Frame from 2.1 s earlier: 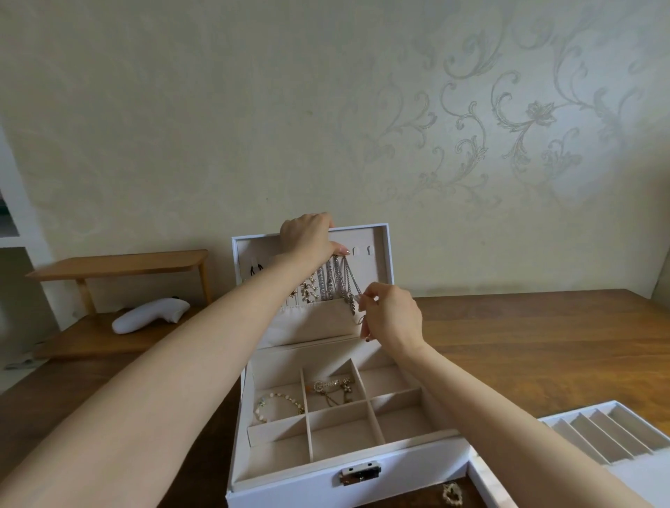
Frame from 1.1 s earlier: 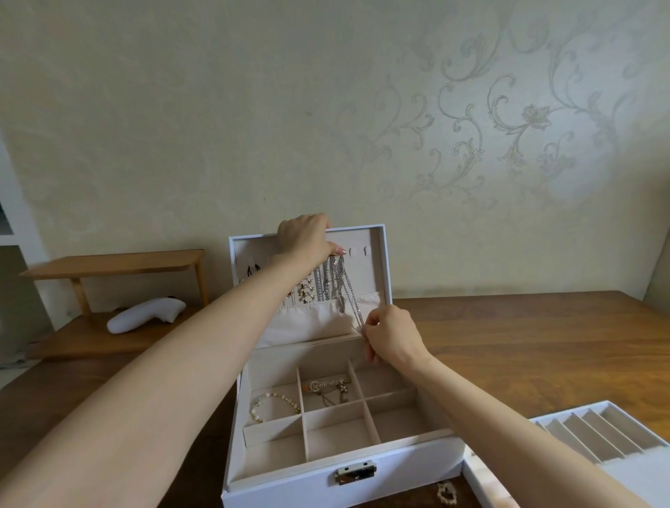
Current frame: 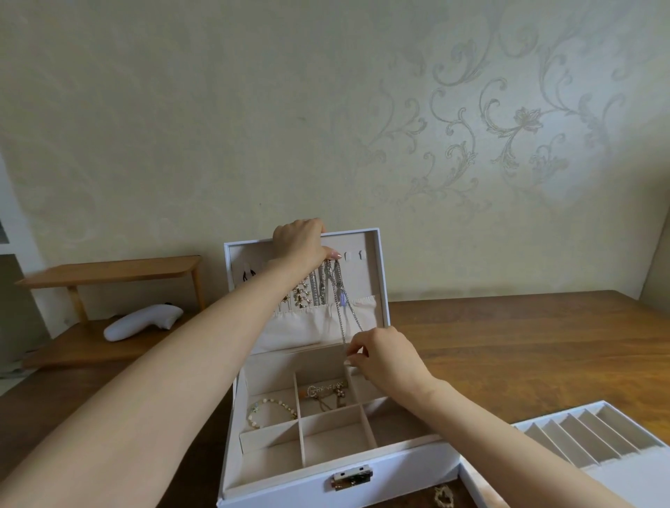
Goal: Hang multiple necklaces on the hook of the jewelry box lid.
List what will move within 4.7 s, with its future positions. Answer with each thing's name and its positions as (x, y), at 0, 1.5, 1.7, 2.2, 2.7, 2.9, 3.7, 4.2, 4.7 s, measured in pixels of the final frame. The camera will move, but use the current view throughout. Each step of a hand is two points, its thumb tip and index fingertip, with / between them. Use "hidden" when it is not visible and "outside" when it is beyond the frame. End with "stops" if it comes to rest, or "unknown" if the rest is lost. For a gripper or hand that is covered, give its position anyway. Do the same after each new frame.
silver chain necklace: (344, 306) (336, 286) (338, 290) (340, 292) (343, 304) (345, 306) (343, 291) (344, 283) (337, 284)
left hand: (342, 251)/(321, 233) (341, 248)/(321, 228) (341, 250)/(321, 229) (342, 250)/(322, 229) (340, 249)/(320, 230) (340, 249)/(321, 230) (328, 288)/(327, 287) (324, 342)/(325, 334) (328, 329)/(320, 326)
right hand: (346, 352)/(345, 349) (351, 297)/(334, 266) (348, 296)/(335, 272) (348, 315)/(349, 292) (355, 345)/(347, 345) (356, 353)/(351, 356) (363, 315)/(355, 314) (359, 257)/(353, 253) (361, 278)/(346, 276)

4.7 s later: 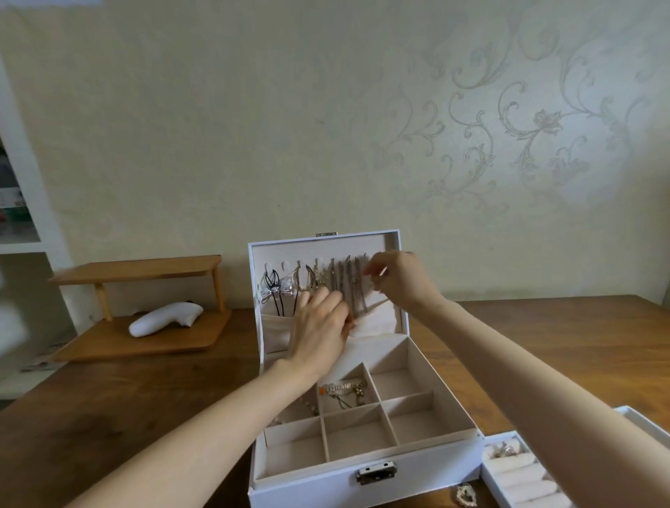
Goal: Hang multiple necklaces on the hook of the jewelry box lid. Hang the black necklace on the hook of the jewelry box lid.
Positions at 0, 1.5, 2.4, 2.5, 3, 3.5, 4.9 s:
black pendant necklace: hidden outside outside outside outside (433, 490) (415, 437)
left hand: (347, 329)/(339, 326) (345, 493)/(333, 455) outside outside outside (420, 450)/(417, 446) (409, 404)/(424, 412)
right hand: (380, 279)/(365, 277) (463, 445)/(452, 450) outside outside outside (425, 443)/(428, 438) (400, 495)/(375, 450)

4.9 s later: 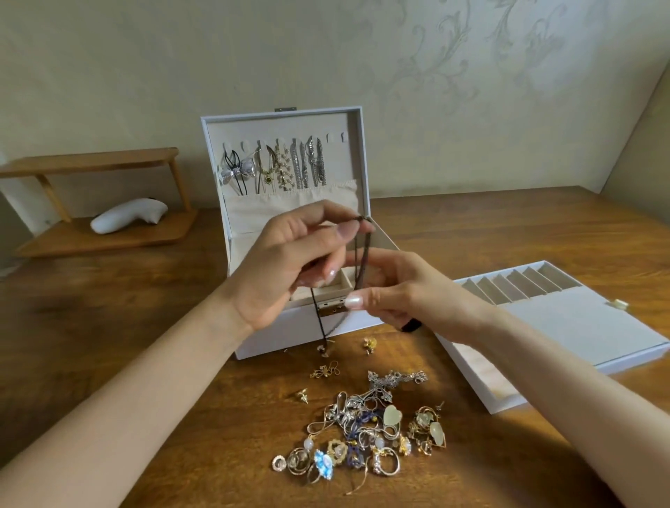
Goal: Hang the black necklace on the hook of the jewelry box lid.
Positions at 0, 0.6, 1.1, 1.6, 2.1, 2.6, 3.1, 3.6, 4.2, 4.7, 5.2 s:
black pendant necklace: (362, 267) (366, 246) (390, 229) (410, 213) (396, 212) (389, 189) (388, 185) (396, 184) (407, 165) (402, 166) (393, 187)
small square gold earring: (323, 349) (355, 341) (362, 335) (369, 330) (363, 323) (358, 318) (353, 314) (352, 324) (340, 309) (335, 307) (339, 345)
left hand: (355, 231)/(367, 235) (352, 314)/(349, 312) (368, 341)/(358, 334) (364, 337)/(371, 327) (364, 334)/(368, 321) (359, 325)/(365, 314) (354, 316)/(356, 302) (353, 320)/(373, 316) (345, 302)/(336, 305) (325, 296)/(321, 303) (344, 342)/(357, 328)
right hand: (348, 305)/(329, 281) (371, 198)/(362, 220) (403, 160)/(390, 178) (421, 146)/(401, 155) (400, 167)/(371, 147) (390, 132)/(353, 97) (384, 133)/(342, 94) (400, 123)/(361, 84) (420, 107)/(385, 66) (417, 111)/(382, 66) (400, 129)/(360, 90)

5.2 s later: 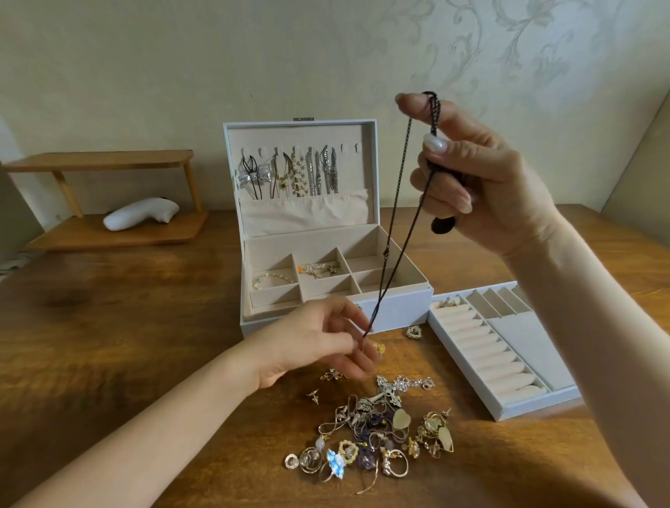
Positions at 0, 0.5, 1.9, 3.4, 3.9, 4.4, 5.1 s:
black pendant necklace: (412, 199) (398, 200) (340, 197) (345, 214) (342, 187) (342, 175) (352, 137)
small square gold earring: (354, 349) (358, 388) hidden hidden hidden hidden hidden
left hand: (357, 346)/(368, 333) (410, 278)/(397, 232) (330, 194)/(325, 196) (338, 195)/(332, 199) (339, 149)/(336, 160) (335, 151)/(326, 162) (322, 87)/(338, 102)
right hand: (428, 147)/(391, 110) (398, 151)/(371, 132) (359, 159)/(359, 161) (375, 188)/(355, 197) (337, 177)/(334, 176) (355, 136)/(362, 143) (371, 97)/(360, 73)

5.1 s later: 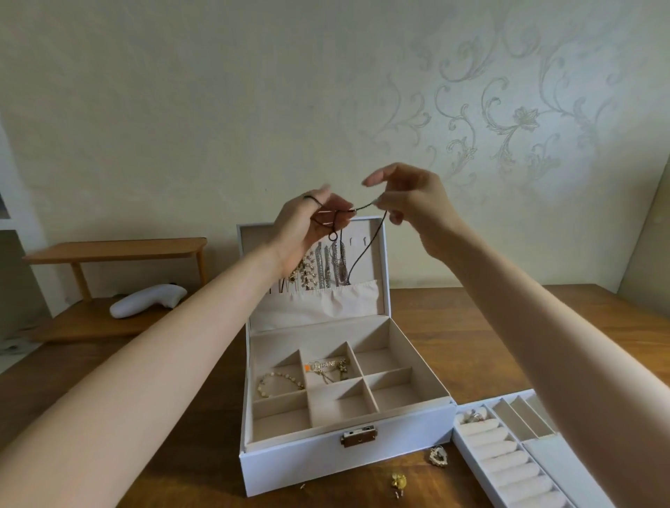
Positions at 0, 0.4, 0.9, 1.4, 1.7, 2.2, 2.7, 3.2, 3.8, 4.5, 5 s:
black pendant necklace: (361, 239) (363, 249) (349, 275) (340, 288) (343, 263) (343, 236) (358, 262) (362, 276) (363, 265) (361, 273) (361, 273)
left hand: (332, 195)/(348, 208) (341, 224)/(351, 215) (340, 271)/(318, 287) (352, 244)/(351, 246) (334, 228)/(333, 227) (322, 244)/(313, 246) (345, 281)/(335, 293) (371, 297)/(375, 308) (355, 308)/(359, 297) (364, 320)/(373, 309) (358, 320)/(367, 324)
right hand: (379, 204)/(368, 186) (362, 191)/(352, 187) (360, 227)/(349, 221) (343, 267)/(332, 237) (349, 238)/(349, 242) (363, 183)/(357, 190) (361, 201)/(346, 203) (359, 198)/(353, 200) (359, 198)/(352, 207) (357, 196)/(356, 207) (360, 197)/(358, 206)

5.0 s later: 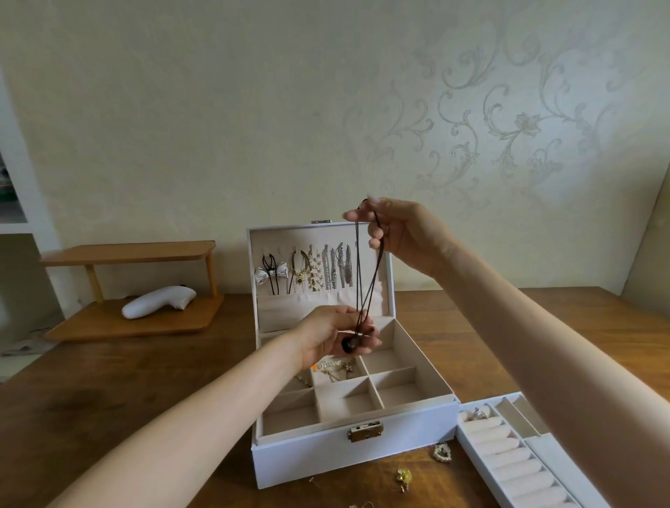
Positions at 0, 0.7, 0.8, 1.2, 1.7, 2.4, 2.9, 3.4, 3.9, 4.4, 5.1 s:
black pendant necklace: (366, 274) (372, 271) (372, 270) (375, 266) (374, 295) (369, 293) (364, 289) (366, 295) (365, 301) stops
left hand: (364, 320)/(372, 323) (369, 372)/(366, 373) (374, 375)/(365, 373) (375, 371)/(365, 370) (368, 226)/(373, 216) (349, 236)/(350, 245) (345, 239)/(347, 243) (345, 251)/(350, 250) (358, 264)/(350, 262) (347, 285)/(348, 295) (341, 299)/(352, 302)
right hand: (365, 202)/(363, 210) (370, 182)/(366, 190) (369, 180)/(366, 190) (375, 176)/(375, 189) (365, 223)/(366, 232) (365, 239)/(365, 248) (375, 243)/(372, 247) (372, 253)/(374, 257) (371, 265)/(368, 258) (380, 285)/(375, 286) (376, 292)/(379, 293)

